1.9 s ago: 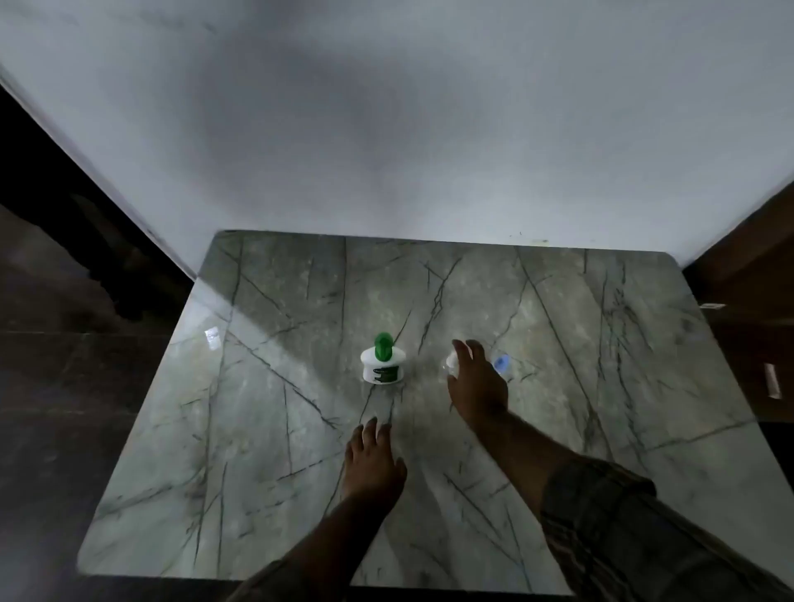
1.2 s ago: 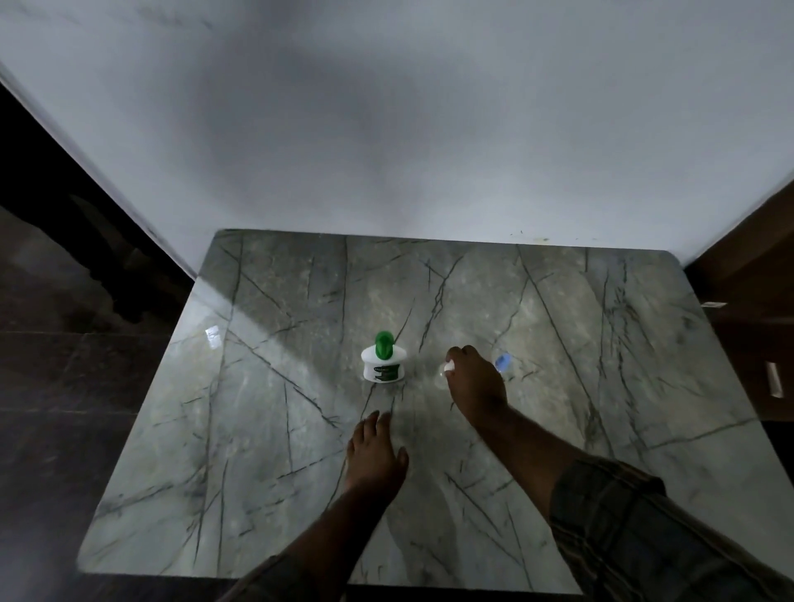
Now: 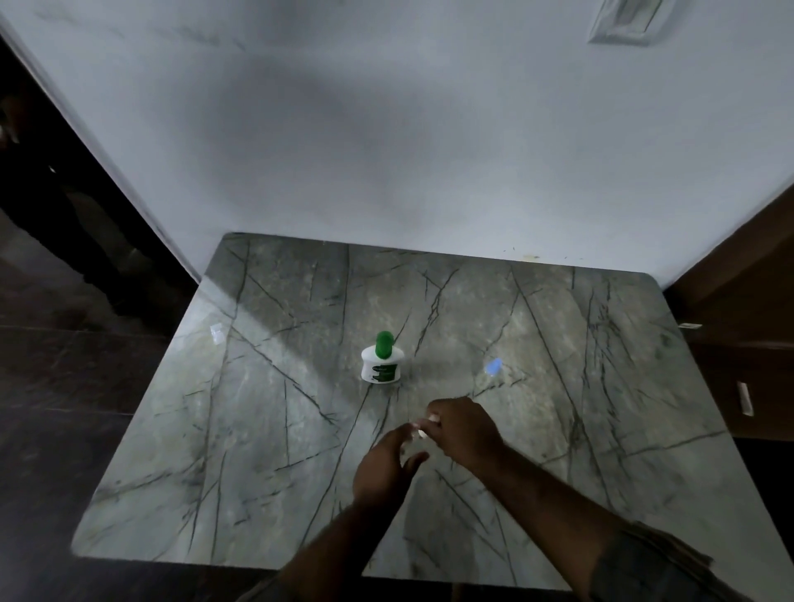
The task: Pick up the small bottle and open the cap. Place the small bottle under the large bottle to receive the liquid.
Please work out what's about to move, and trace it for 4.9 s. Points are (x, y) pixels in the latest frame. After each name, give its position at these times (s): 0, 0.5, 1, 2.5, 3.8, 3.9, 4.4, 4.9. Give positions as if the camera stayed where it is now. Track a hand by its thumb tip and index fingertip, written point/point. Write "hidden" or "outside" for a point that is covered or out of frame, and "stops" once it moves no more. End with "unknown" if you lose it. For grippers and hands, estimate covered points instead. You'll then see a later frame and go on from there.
small clear plastic bottle: (409, 448) (408, 449) (405, 451) (386, 426) (377, 377) stops
white spray cap with dip tube: (427, 427) (421, 424) (424, 412) (474, 387) hidden hidden hidden hidden
left hand: (426, 452)/(413, 423) (425, 453)/(410, 426) (419, 456)/(403, 429) (402, 433)/(384, 412) (389, 369)/(387, 370) (390, 371)/(387, 370) (388, 373)/(386, 370) (387, 371)/(390, 375)
right hand: (416, 417)/(427, 418) (416, 427)/(414, 422) (423, 414)/(418, 407) (473, 399)/(474, 416) (380, 346)/(380, 336) (383, 342)/(381, 336) stops

